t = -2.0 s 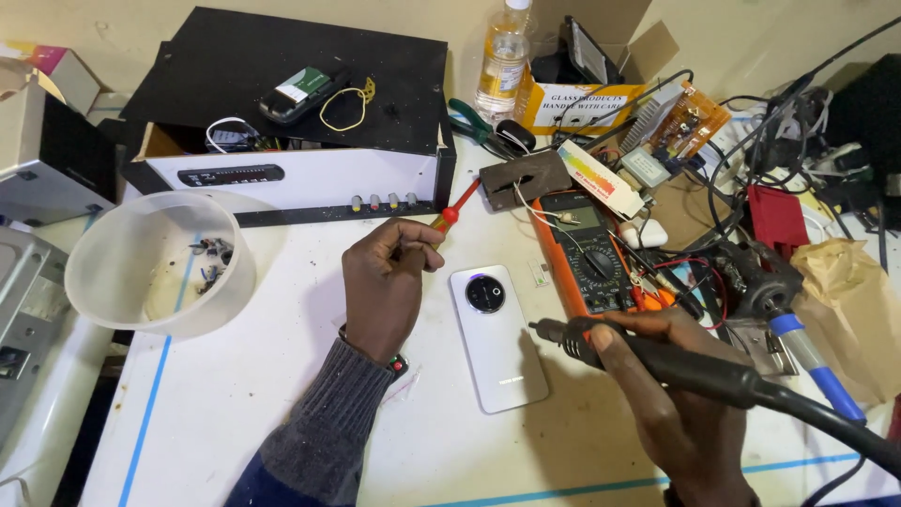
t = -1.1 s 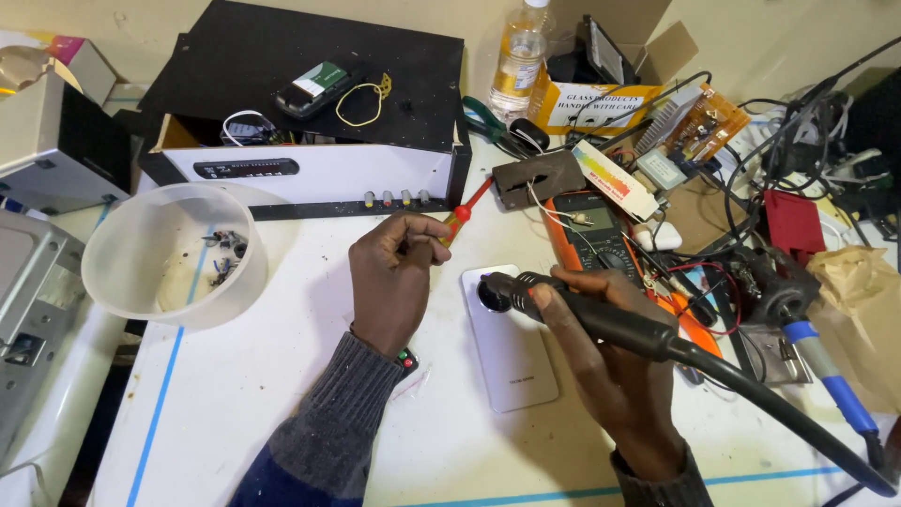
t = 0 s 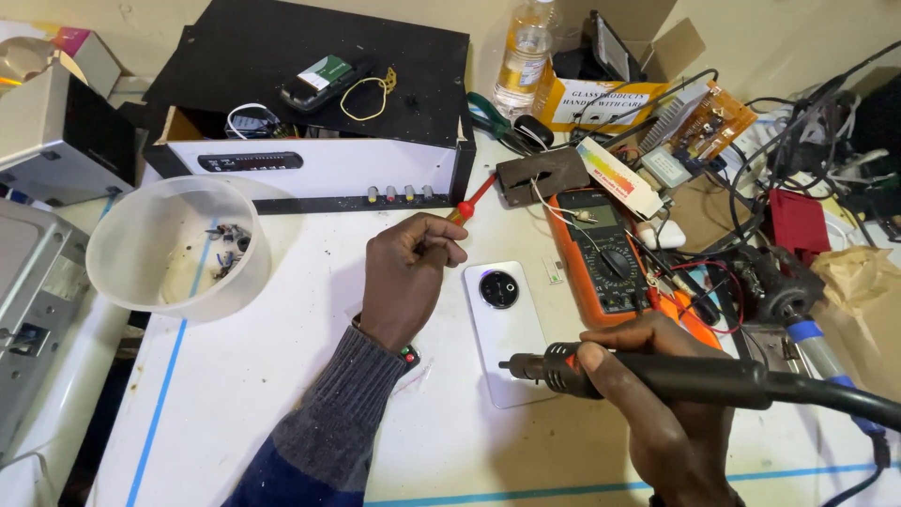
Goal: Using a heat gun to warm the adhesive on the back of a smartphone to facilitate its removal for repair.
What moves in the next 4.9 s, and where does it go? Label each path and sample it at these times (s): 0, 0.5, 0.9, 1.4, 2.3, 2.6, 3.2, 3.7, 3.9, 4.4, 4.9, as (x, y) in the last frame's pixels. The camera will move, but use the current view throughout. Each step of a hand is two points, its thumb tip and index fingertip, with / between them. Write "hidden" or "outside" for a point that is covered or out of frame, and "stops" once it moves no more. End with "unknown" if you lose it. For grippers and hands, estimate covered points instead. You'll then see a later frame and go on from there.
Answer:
black heat gun: (641, 376) (619, 360) (642, 393) (573, 305) (576, 322) (611, 381) (697, 473) (676, 482) (688, 472) (683, 473) (695, 417)
left hand: (433, 252)/(463, 239) (453, 264)/(482, 241) (466, 264)/(482, 243) (449, 253)/(471, 230) (413, 209)/(423, 203) (420, 214)/(429, 209) (426, 220)/(439, 217) (428, 221)/(439, 220) (428, 220)/(439, 219) (434, 223)/(444, 224) (433, 226)/(444, 223)
right hand: (591, 351)/(590, 349) (574, 336)/(575, 320) (594, 369)/(593, 357) (540, 288)/(551, 279) (544, 304)/(552, 288) (579, 354)/(575, 345) (644, 429)/(635, 413) (623, 440)/(610, 421) (632, 429)/(625, 409) (654, 426)/(652, 409) (660, 379)/(655, 366)

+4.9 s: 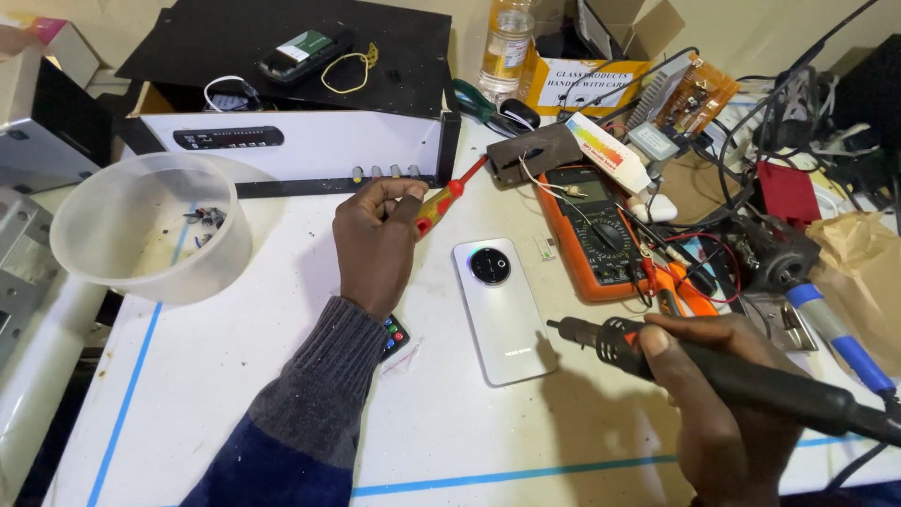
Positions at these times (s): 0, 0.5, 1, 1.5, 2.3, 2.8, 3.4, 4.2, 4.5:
black heat gun: (700, 370) (618, 268) (585, 268) (564, 273) (657, 424) (738, 436) (721, 432) (733, 349) (735, 374)
left hand: (418, 194)/(429, 192) (418, 191)/(427, 191) (417, 192)/(428, 192) (419, 191)/(431, 190) (422, 195)/(433, 194) (426, 195)/(437, 195) (425, 196)/(438, 196) (535, 353)/(526, 253) (531, 327)/(523, 255)
right hand: (660, 333)/(655, 323) (582, 242)/(593, 238) (547, 244)/(560, 242) (532, 251)/(541, 246) (615, 372)/(600, 363) (656, 390)/(651, 376) (648, 388)/(638, 375) (685, 305)/(684, 307) (692, 338)/(688, 346)

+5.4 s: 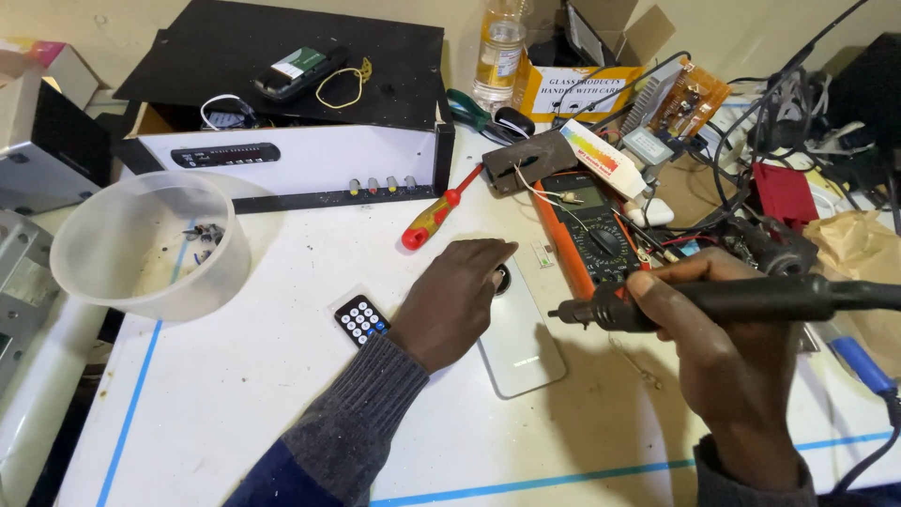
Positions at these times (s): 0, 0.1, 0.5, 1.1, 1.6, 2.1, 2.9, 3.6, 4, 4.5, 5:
black heat gun: (693, 303) (671, 284) (651, 280) (669, 295) (581, 278) (614, 270) (610, 265) (594, 305) (653, 357) (566, 287) (601, 273)
left hand: (493, 278)/(515, 245) (478, 279)/(509, 238) (471, 271)/(500, 231) (456, 230)/(479, 209) (435, 227)/(459, 200) (438, 228)/(460, 202) (440, 228)/(460, 206) stops
right hand: (641, 275)/(645, 294) (626, 260)/(626, 270) (601, 258)/(597, 262) (620, 270)/(620, 278) (539, 254)/(541, 255) (574, 242)/(581, 241) (568, 240)/(578, 244) (549, 281)/(546, 282) (596, 331)/(592, 337) (528, 266)/(534, 262) (566, 246)/(576, 244)

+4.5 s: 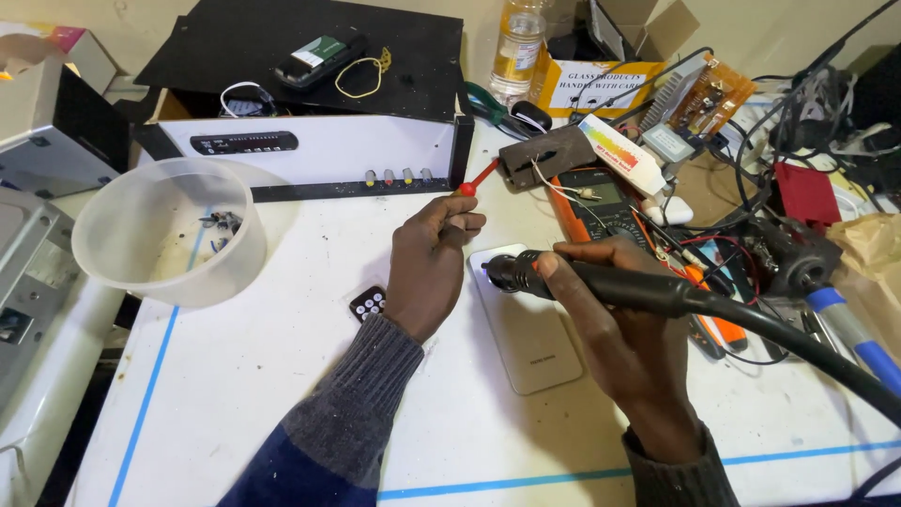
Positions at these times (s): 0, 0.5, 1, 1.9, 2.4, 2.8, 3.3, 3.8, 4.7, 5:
black heat gun: (588, 283) (624, 270) (584, 284) (708, 337) (762, 425) (698, 403) (587, 277) (657, 358) (755, 405) (749, 371)
right hand: (551, 260)/(555, 256) (590, 241)/(598, 240) (547, 260)/(552, 257) (661, 303)/(656, 305) (710, 388)/(691, 385) (636, 371)/(626, 373) (551, 252)/(556, 245) (602, 332)/(599, 324) (708, 371)/(692, 371) (692, 337)/(693, 343)

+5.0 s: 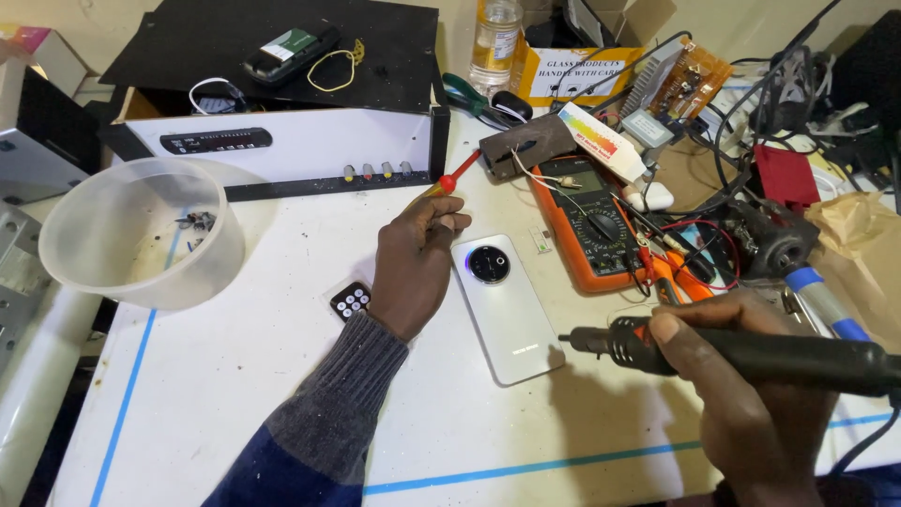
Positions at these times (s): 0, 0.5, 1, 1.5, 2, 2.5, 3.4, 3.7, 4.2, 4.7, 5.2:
black heat gun: (725, 352) (607, 248) (587, 250) (562, 260) (644, 337) (629, 314) (659, 361) (693, 384) (690, 409) (701, 326) (607, 250)
left hand: (445, 220)/(463, 205) (442, 222)/(461, 200) (443, 222)/(462, 201) (437, 218)/(458, 195) (434, 228)/(459, 196) (417, 245)/(454, 194) (411, 242)/(448, 194) stops
right hand: (669, 320)/(671, 327) (573, 222)/(577, 229) (548, 225)/(551, 228) (526, 236)/(530, 234) (589, 314)/(588, 315) (580, 288)/(577, 287) (601, 338)/(598, 345) (633, 359)/(622, 363) (629, 379)/(608, 378) (652, 295)/(653, 300) (571, 224)/(573, 229)

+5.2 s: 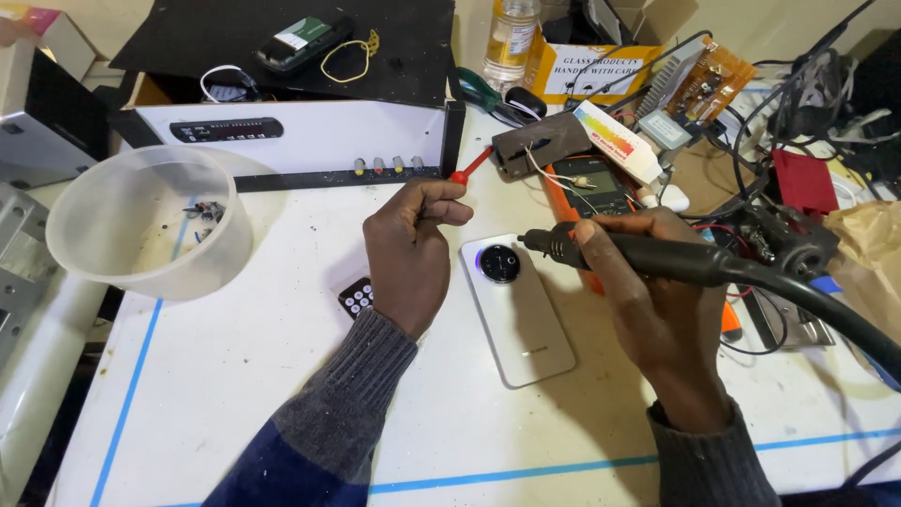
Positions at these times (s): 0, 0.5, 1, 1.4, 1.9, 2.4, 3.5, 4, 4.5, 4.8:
black heat gun: (624, 252) (606, 252) (574, 266) (625, 260) (742, 380) (708, 427) (574, 269) (578, 267) (655, 350) (707, 402)
left hand: (421, 240)/(459, 194) (421, 238)/(459, 190) (422, 241)/(458, 193) (445, 250)/(480, 209) (443, 250)/(480, 210) (449, 244)/(483, 210) (440, 240)/(473, 204) (437, 238)/(473, 197) stops
right hand: (589, 224)/(589, 230) (569, 226)/(574, 230) (537, 243)/(543, 238) (586, 232)/(592, 235) (682, 340)/(675, 337) (645, 392)/(628, 383) (538, 247)/(544, 240) (541, 244)/(544, 239) (607, 323)/(602, 323) (650, 376)/(628, 362)

